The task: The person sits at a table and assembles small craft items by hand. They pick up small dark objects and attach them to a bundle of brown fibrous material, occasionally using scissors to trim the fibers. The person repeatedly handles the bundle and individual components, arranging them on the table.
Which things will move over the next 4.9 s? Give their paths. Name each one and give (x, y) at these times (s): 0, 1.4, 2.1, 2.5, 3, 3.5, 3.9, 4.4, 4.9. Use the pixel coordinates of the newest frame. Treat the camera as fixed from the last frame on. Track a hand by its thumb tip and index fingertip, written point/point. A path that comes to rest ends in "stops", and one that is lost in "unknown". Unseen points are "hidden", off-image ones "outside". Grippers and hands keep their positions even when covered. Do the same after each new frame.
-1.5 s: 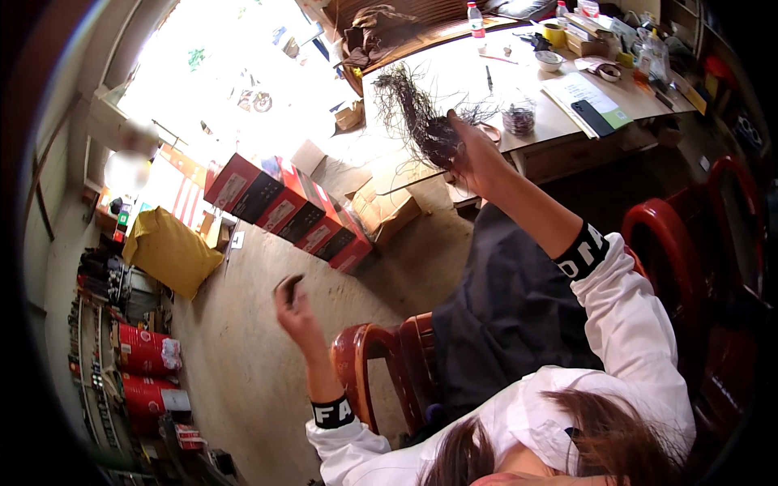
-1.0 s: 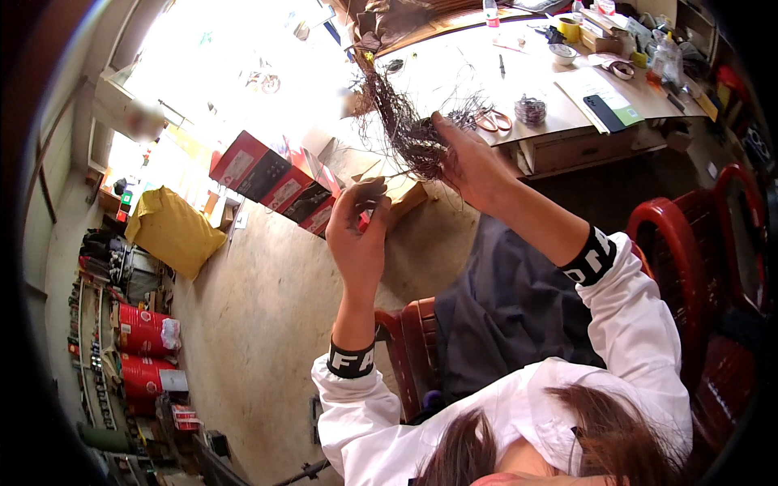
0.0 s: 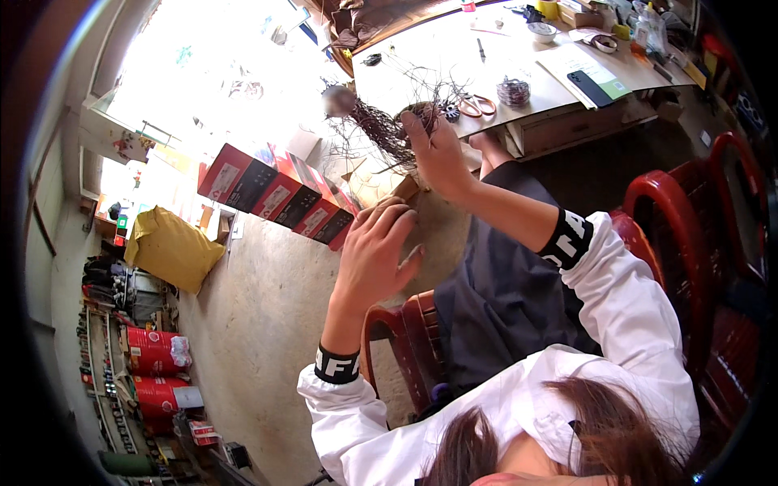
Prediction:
tangled bundle of brown wire: (389, 131) (445, 64) (387, 129) (387, 134) (391, 131) (382, 154) (386, 150) (385, 150) (390, 140)
left hand: (414, 245)/(413, 210) (309, 353)/(307, 333) (362, 192)/(364, 181) (347, 199)/(351, 193) (360, 216)/(364, 207) (365, 208)/(368, 201) (355, 214)/(360, 210) (354, 206)/(360, 201) (387, 182)/(380, 173)
right hand: (406, 115)/(407, 123) (458, 53)/(455, 62) (406, 138)/(396, 125) (412, 162)/(401, 134) (415, 162)/(409, 131) (402, 183)/(394, 147) (405, 179)/(398, 144) (398, 183)/(397, 147) (394, 177)/(409, 147)

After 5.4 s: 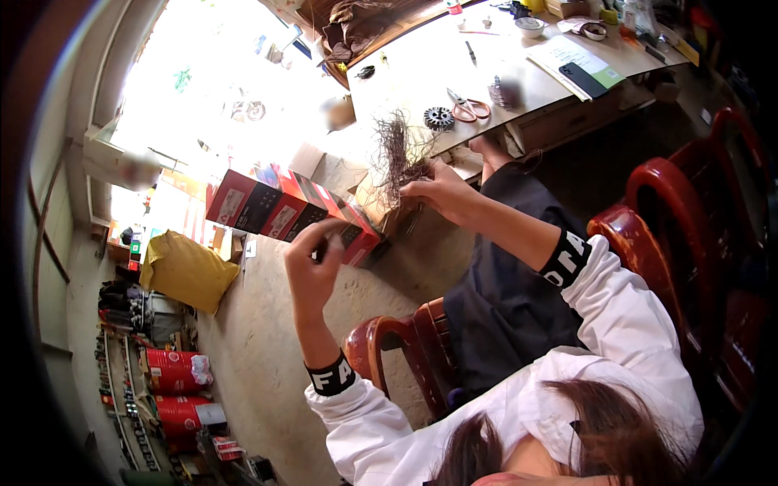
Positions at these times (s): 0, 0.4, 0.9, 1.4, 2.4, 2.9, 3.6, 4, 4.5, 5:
tangled bundle of brown wire: (399, 164) (408, 135) (402, 144) (415, 135) (430, 116) (418, 123) (379, 159) (410, 138) (384, 175) (381, 182)
left hand: (342, 238)/(339, 236) (354, 297)/(340, 306) (271, 282)/(273, 283) (284, 317)/(285, 321) (282, 362)/(285, 371) (322, 364)/(307, 357) (377, 219)/(372, 213) (358, 242)/(361, 241) (326, 273)/(335, 275) (339, 269)/(347, 272)
right hand: (398, 185)/(398, 172) (415, 125)/(415, 133) (402, 149)/(412, 145) (411, 144)/(418, 138) (424, 124)/(444, 126) (409, 134)/(423, 126) (383, 184)/(401, 166) (409, 164)/(427, 148) (390, 195)/(407, 180) (389, 207)/(409, 186)

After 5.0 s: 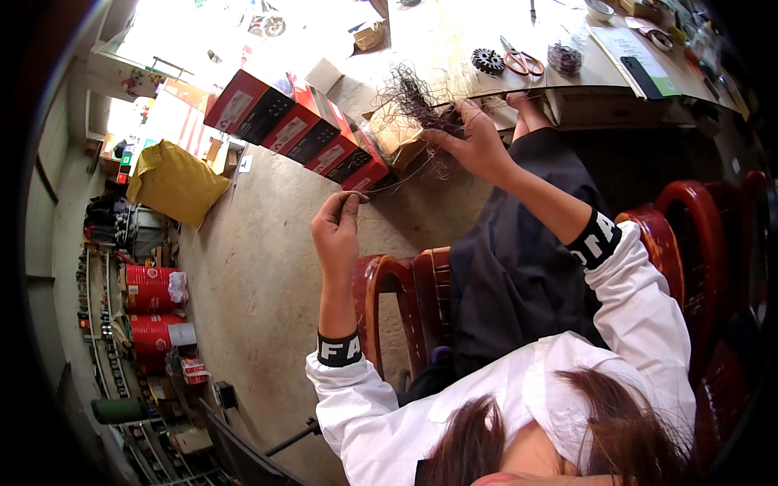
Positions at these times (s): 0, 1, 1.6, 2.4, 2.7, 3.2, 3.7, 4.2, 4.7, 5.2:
tangled bundle of brown wire: (423, 107) (473, 109) (478, 95) (439, 110) (440, 106) (424, 109) (432, 114) (426, 121) stops
single thin wire strand: (387, 187) (290, 244) (336, 219) (413, 181) (410, 179) (402, 178) (397, 176) (392, 175) hidden hidden
left hand: (352, 196)/(361, 201) (260, 257)/(266, 259) (271, 260)/(265, 258) (397, 197)/(402, 195) (400, 196)/(405, 198) (385, 189)/(399, 177) (394, 214)/(403, 216) (350, 176)/(365, 192) (369, 184)/(393, 186) (359, 194)/(348, 180)
right hand: (426, 136)/(452, 120) (469, 116)/(489, 107) (476, 103)/(482, 92) (436, 140)/(453, 126) (432, 138)/(462, 116) (428, 148)/(456, 118) (426, 137)/(444, 118) (428, 153)/(438, 122) (418, 133)/(443, 123) (410, 132)/(440, 127)

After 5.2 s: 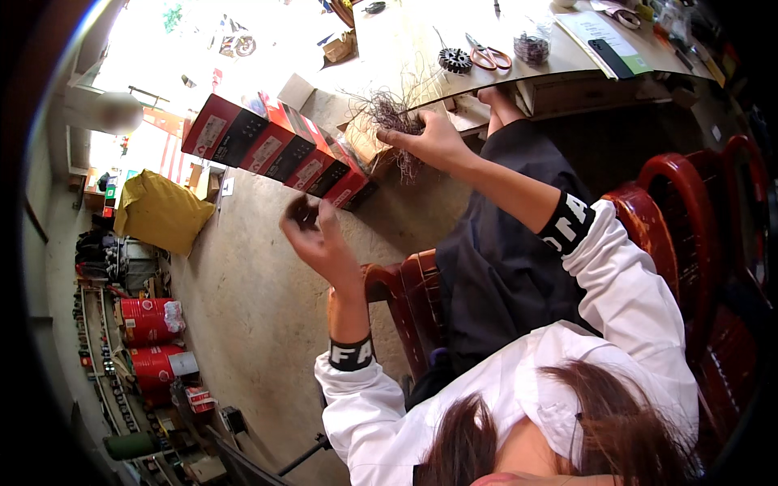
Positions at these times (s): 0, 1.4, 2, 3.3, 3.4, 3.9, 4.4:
tangled bundle of brown wire: (395, 124) (418, 122) (438, 93) (435, 91) (452, 91) (461, 83) (424, 77)
left hand: (336, 205)/(324, 193) (326, 189)/(328, 195) (379, 197)/(371, 183) (219, 253)/(232, 260) (204, 271)/(220, 274) (224, 312)/(229, 313) (249, 339)/(262, 340)
right hand: (381, 139)/(412, 130) (454, 88)/(421, 106) (475, 68)/(458, 76) (478, 71)/(475, 86) (487, 68)/(487, 81) (480, 60)/(484, 83) (461, 51)/(449, 71)

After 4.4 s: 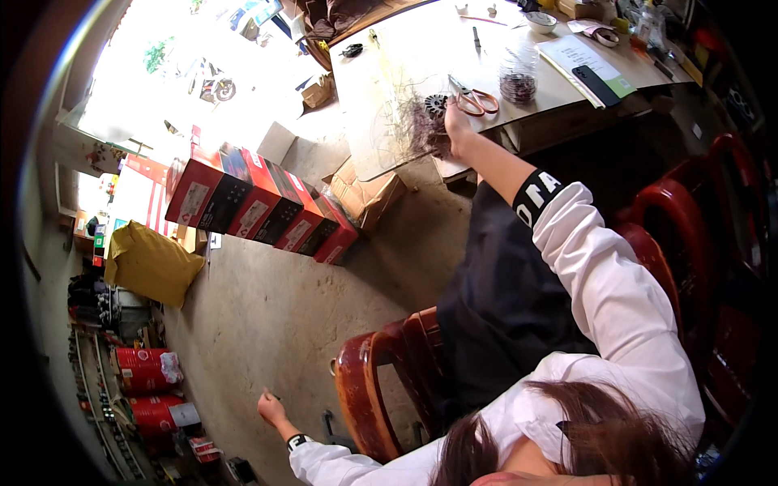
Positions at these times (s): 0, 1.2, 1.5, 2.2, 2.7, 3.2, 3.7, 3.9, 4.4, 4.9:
tangled bundle of brown wire: (418, 124) (420, 118) (425, 118) (458, 98) (433, 65) (423, 74) stops
single thin wire strand: hidden (391, 225) (396, 222) (402, 219) (404, 218) (368, 243) (300, 293) (318, 306) (365, 275) (380, 276)
left hand: (253, 394)/(267, 395) (379, 223)/(356, 202) (394, 218)/(389, 206) (309, 264)/(312, 265) (258, 345)/(261, 341) (253, 336)/(255, 331) (232, 345)/(231, 336) (262, 342)/(264, 331) (344, 304)/(343, 292) (355, 301)/(351, 285)
right hand: (455, 92)/(442, 113) (456, 84)/(435, 105) (459, 80)/(437, 105) (498, 67)/(472, 84) (463, 39)/(444, 56) (433, 61)/(451, 59) (383, 269)/(379, 257) (363, 295)/(356, 283) (367, 223)/(345, 223) (388, 249)/(377, 241)

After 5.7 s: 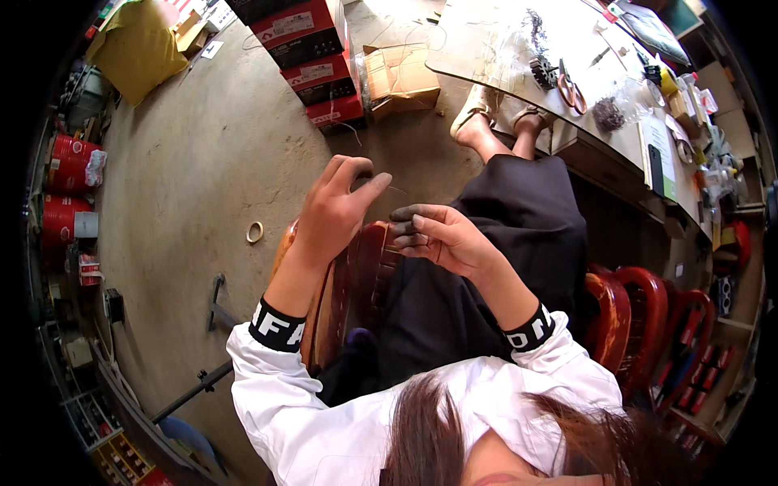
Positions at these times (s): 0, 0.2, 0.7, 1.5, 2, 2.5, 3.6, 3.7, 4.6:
single thin wire strand: (399, 192) (395, 199) (405, 193) (415, 203) (419, 208) (407, 218) hidden hidden hidden
left hand: (365, 196)/(385, 177) (368, 195)/(384, 180) (369, 197)/(384, 185) (404, 216)/(408, 207) (409, 222)/(414, 229) (397, 207)/(400, 206) (391, 211)/(397, 193) (387, 210)/(395, 191) (376, 200)/(375, 201)
right hand: (420, 215)/(395, 214) (418, 225)/(395, 218) (426, 220)/(406, 212) (430, 188)/(422, 169) (430, 217)/(416, 197) (436, 237)/(424, 236) (413, 198)/(402, 191) (411, 195)/(401, 187) (408, 214)/(410, 204)

